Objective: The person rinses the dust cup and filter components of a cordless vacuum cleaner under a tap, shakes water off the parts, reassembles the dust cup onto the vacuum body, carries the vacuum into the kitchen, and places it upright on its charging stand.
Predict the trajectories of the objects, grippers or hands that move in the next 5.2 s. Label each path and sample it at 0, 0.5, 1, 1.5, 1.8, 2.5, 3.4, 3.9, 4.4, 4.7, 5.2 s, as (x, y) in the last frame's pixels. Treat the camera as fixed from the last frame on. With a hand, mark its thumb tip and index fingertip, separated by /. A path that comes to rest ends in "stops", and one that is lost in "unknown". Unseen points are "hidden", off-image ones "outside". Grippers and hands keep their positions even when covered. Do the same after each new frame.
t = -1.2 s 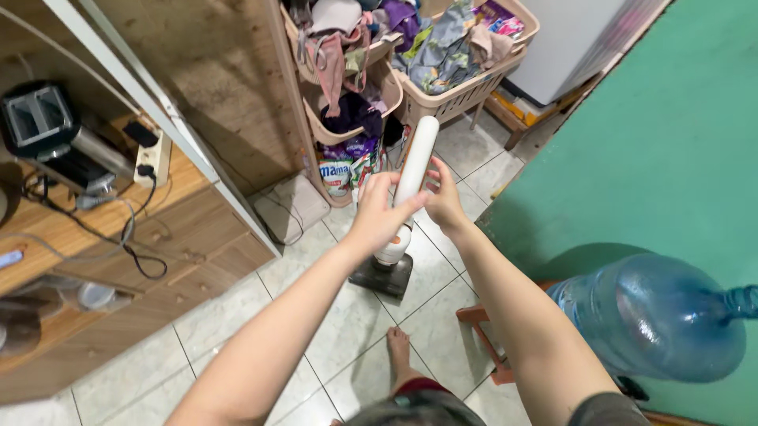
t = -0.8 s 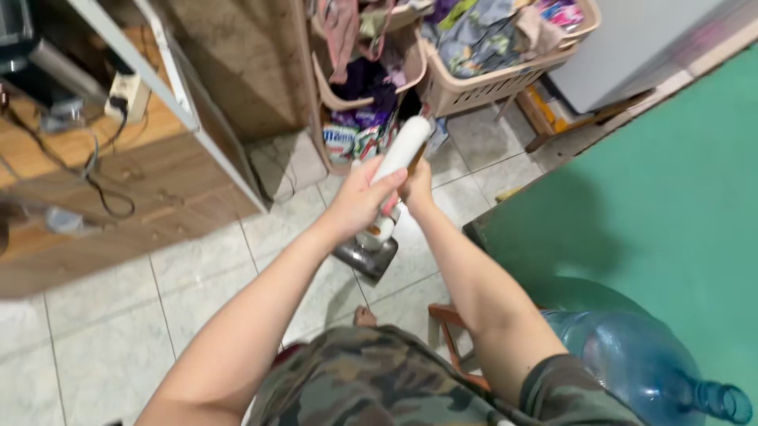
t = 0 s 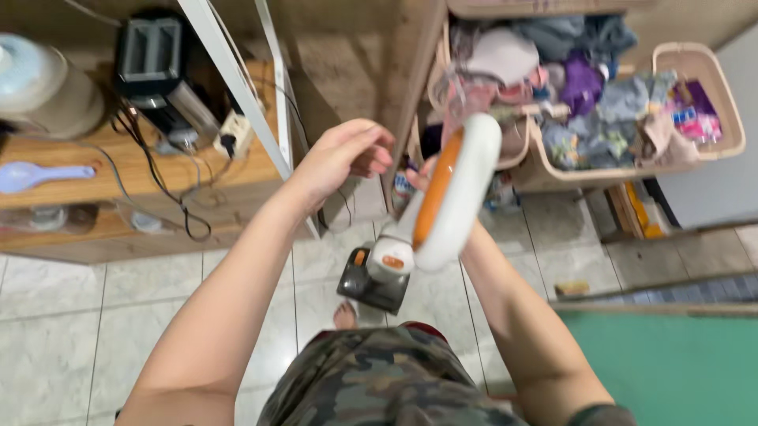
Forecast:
white and orange cordless vacuum cleaner: (409, 225) (412, 118) (407, 84) (397, 62) (381, 52) (352, 78) (357, 94) (357, 65) (360, 74) (351, 67) (352, 92)
thin black charging cable: (303, 128) (291, 121) (286, 118) (284, 113) (274, 116) (273, 111) (290, 96) stops
left hand: (369, 134)/(381, 146) (307, 128)/(306, 130) (306, 115)/(300, 123) (303, 147)/(296, 134) (295, 151)/(289, 138) (299, 162)/(292, 137) (348, 160)/(350, 127) (367, 97)/(350, 73) (367, 98)/(355, 70) (370, 96)/(356, 63) (354, 136)/(356, 67)
right hand: (417, 173)/(426, 175) (395, 96)/(412, 88) (400, 62)/(413, 54) (398, 47)/(411, 40) (370, 30)/(383, 23) (334, 61)/(345, 56) (349, 75)/(355, 63) (387, 74)/(385, 52) (378, 89)/(383, 76) (377, 81)/(382, 69) (391, 110)/(401, 60)

